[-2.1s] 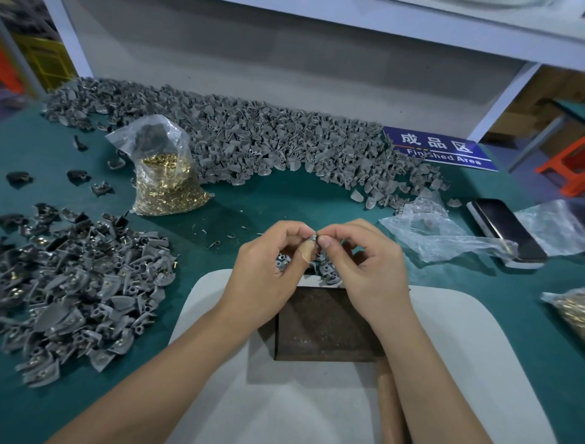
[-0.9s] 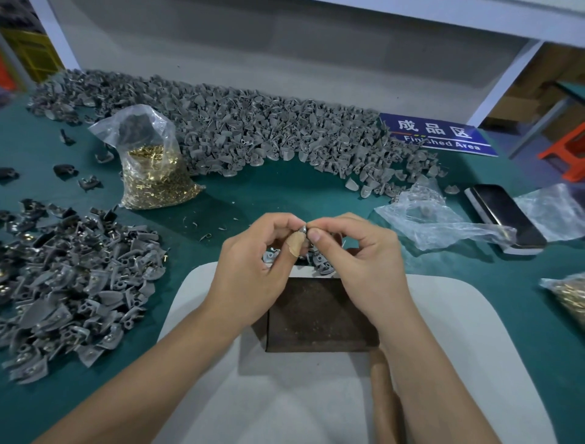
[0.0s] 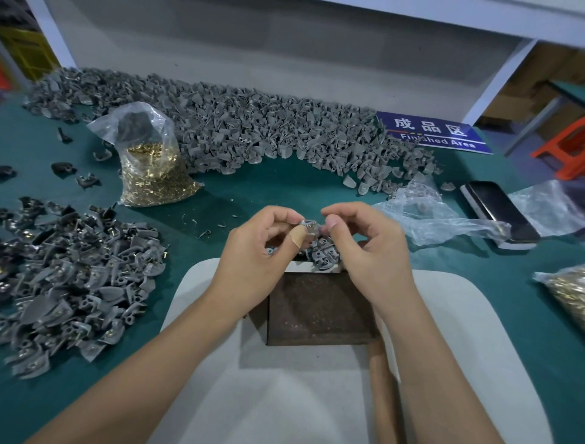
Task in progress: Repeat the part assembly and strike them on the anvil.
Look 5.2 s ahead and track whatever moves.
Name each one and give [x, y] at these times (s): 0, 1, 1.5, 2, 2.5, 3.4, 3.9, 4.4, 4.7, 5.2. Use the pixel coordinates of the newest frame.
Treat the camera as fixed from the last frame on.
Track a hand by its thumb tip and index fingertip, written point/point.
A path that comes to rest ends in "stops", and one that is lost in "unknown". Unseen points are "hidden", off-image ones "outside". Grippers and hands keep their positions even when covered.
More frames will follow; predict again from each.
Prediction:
wooden-handled hammer: [381, 380] [424, 346] [370, 284] [362, 268] [345, 277] [348, 276] [389, 253] [401, 367] [377, 326] [377, 326]
small grey plastic part: [310, 228] [326, 284] [323, 283] [322, 281] [322, 283] [319, 283] [323, 282] [334, 285] [268, 264] [56, 263]
left hand: [303, 228]/[301, 222] [315, 283]/[316, 283] [310, 282]/[310, 282] [307, 279]/[312, 276] [308, 275]/[314, 273] [309, 274]/[312, 272] [313, 275]/[314, 273] [321, 286]/[320, 284] [257, 270]/[257, 271] [42, 274]/[45, 267]
right hand: [332, 218]/[324, 215] [402, 287]/[405, 297] [368, 269]/[378, 301] [358, 259]/[368, 283] [352, 268]/[358, 280] [349, 270]/[360, 288] [388, 248]/[396, 278] [387, 266]/[394, 270] [286, 246]/[279, 261] [61, 254]/[57, 251]

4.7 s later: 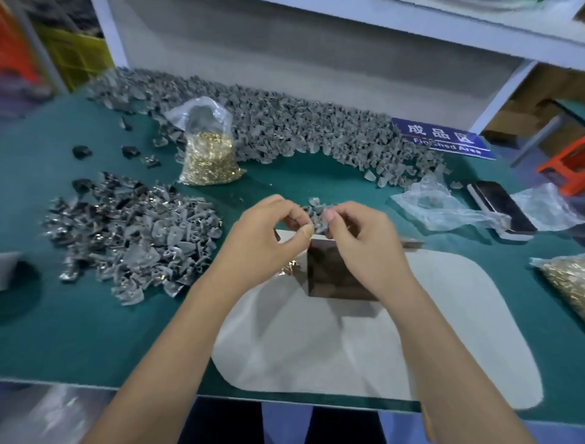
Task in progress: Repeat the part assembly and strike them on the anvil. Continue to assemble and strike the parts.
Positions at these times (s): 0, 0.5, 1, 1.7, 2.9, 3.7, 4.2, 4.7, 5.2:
small grey plastic part: [316, 225] [152, 216] hidden hidden hidden hidden hidden hidden hidden
small grey plastic part: hidden hidden hidden hidden [290, 206] [284, 209] [332, 205] [336, 205] [336, 210]
small brass rivet: hidden hidden [251, 260] [285, 216] [328, 212] [331, 208] [338, 201] [338, 202] hidden
left hand: [307, 230]/[307, 231] [142, 223]/[143, 220] [245, 256]/[251, 245] [284, 217]/[289, 225] [287, 209]/[294, 191] [286, 210]/[278, 202] [327, 208]/[330, 198] [333, 207]/[337, 201] [331, 213]/[335, 206]
right hand: [329, 214]/[323, 226] [157, 209]/[152, 208] [293, 210]/[288, 216] [302, 221]/[298, 220] [332, 211]/[330, 210] [336, 210]/[333, 209] [342, 202]/[341, 202] [342, 208]/[340, 206] [343, 214]/[339, 212]

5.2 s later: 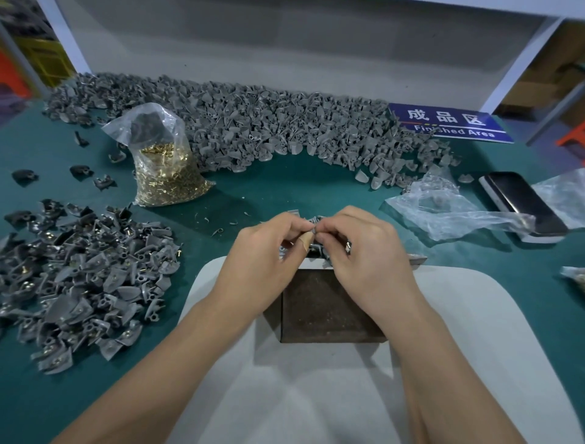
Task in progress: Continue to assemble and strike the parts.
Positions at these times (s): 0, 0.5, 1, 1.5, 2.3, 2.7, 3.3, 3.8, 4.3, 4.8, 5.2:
wooden-handled hammer: [417, 262] [417, 262] [417, 262] [417, 262] [404, 338] [427, 248] [368, 234] [367, 242] [368, 244] [384, 243] [367, 264]
small grey plastic part: [314, 230] [313, 224] [313, 222] [313, 218] [345, 279] [340, 280] stops
left hand: [307, 235]/[311, 226] [309, 227]/[309, 219] [308, 226]/[309, 218] [307, 223]/[310, 215] [338, 278]/[337, 277] [326, 282]/[325, 281] [323, 280]/[325, 279] stops
right hand: [323, 235]/[317, 233] [322, 227]/[317, 226] [323, 226]/[317, 223] [321, 225]/[316, 218] [394, 288]/[410, 314] [429, 270]/[428, 278] [383, 266]/[381, 275] [383, 272]/[373, 260] [381, 270]/[373, 258] [399, 262]/[391, 262] [382, 272]/[380, 280]

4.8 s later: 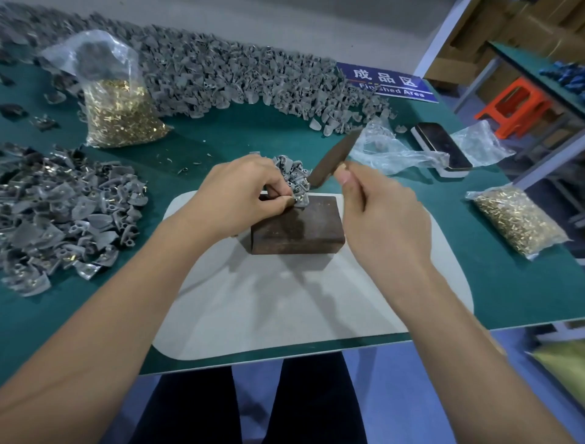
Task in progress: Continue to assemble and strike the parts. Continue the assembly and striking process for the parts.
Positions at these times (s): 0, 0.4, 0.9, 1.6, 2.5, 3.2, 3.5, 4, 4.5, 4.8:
wooden-handled hammer: [336, 162] [324, 174] [377, 281] [358, 252] stops
small grey plastic part: [301, 200] [299, 201] [302, 195] [264, 194] hidden hidden hidden hidden hidden hidden
small grey plastic part: hidden hidden hidden hidden hidden hidden hidden hidden [255, 154] [289, 143]
left hand: [289, 197]/[287, 199] [287, 197]/[286, 200] [293, 193]/[290, 197] [254, 194]/[253, 198] [189, 220]/[189, 208] [217, 179]/[220, 191] [264, 155]/[268, 177] [237, 134]/[241, 132] [244, 155]/[250, 148] [279, 142]/[287, 142]
right hand: [348, 169]/[342, 176] [336, 179]/[334, 192] [367, 199]/[356, 210] [270, 197]/[266, 182] [241, 170]/[234, 175] [255, 162]/[248, 175] [271, 162]/[261, 156] [305, 146]/[303, 155] [296, 147]/[302, 167] [302, 137]/[299, 141]

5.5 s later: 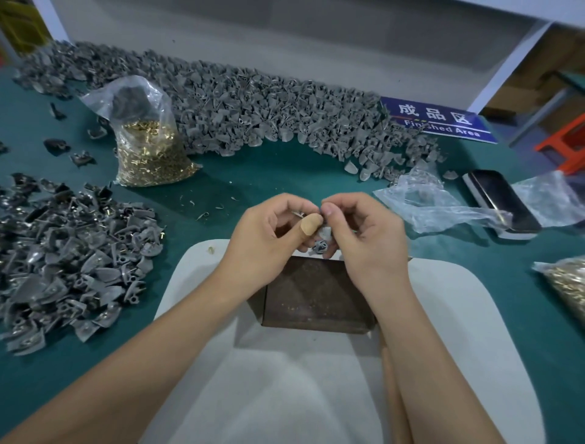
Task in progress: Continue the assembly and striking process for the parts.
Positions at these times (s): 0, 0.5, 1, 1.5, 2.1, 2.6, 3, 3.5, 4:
small grey plastic part: [321, 221] [320, 208] [317, 211] [315, 208] [317, 210] [316, 216] [316, 215] [316, 206] [313, 206]
left hand: [317, 216]/[317, 215] [311, 209]/[320, 198] [312, 209]/[310, 202] [309, 210]/[310, 205] [310, 211]/[312, 204] [307, 218]/[314, 210] [310, 216]/[317, 209] [309, 206]/[313, 200] [305, 205]/[309, 201]
right hand: [328, 205]/[324, 205] [341, 198]/[337, 195] [328, 207]/[327, 202] [323, 210]/[322, 204] [325, 212]/[324, 211] [326, 221]/[321, 221] [323, 221]/[320, 220] [325, 211]/[322, 208] [322, 208]/[319, 205]

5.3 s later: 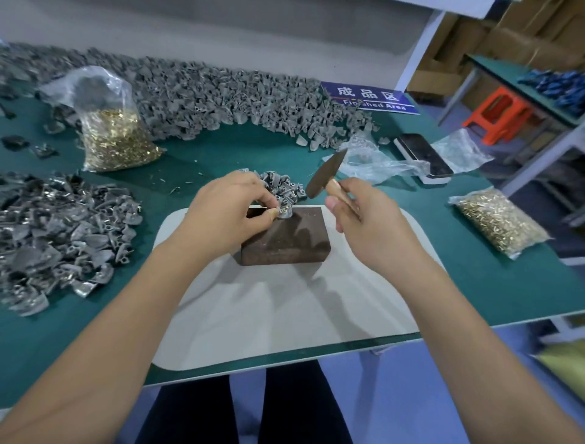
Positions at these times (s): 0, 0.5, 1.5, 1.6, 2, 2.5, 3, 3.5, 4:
wooden-handled hammer: [340, 192] [308, 181] [299, 182] [308, 167] [300, 182] [347, 201] [352, 262] stops
small grey plastic part: [284, 211] [286, 212] [285, 212] [285, 212] [285, 210] [285, 210] [280, 202] [72, 234] hidden
left hand: [277, 209]/[276, 209] [274, 211]/[276, 206] [274, 208]/[276, 204] [274, 207]/[277, 204] [276, 207]/[277, 204] [276, 209]/[277, 206] [270, 203]/[269, 202] [85, 223]/[78, 225] [207, 248]/[213, 240]
right hand: [330, 197]/[332, 199] [312, 194]/[323, 217] [311, 192]/[326, 216] [315, 186]/[328, 211] [314, 192]/[325, 214] [355, 206]/[348, 214] [330, 201]/[323, 192] [146, 221]/[137, 226] [252, 194]/[246, 203]

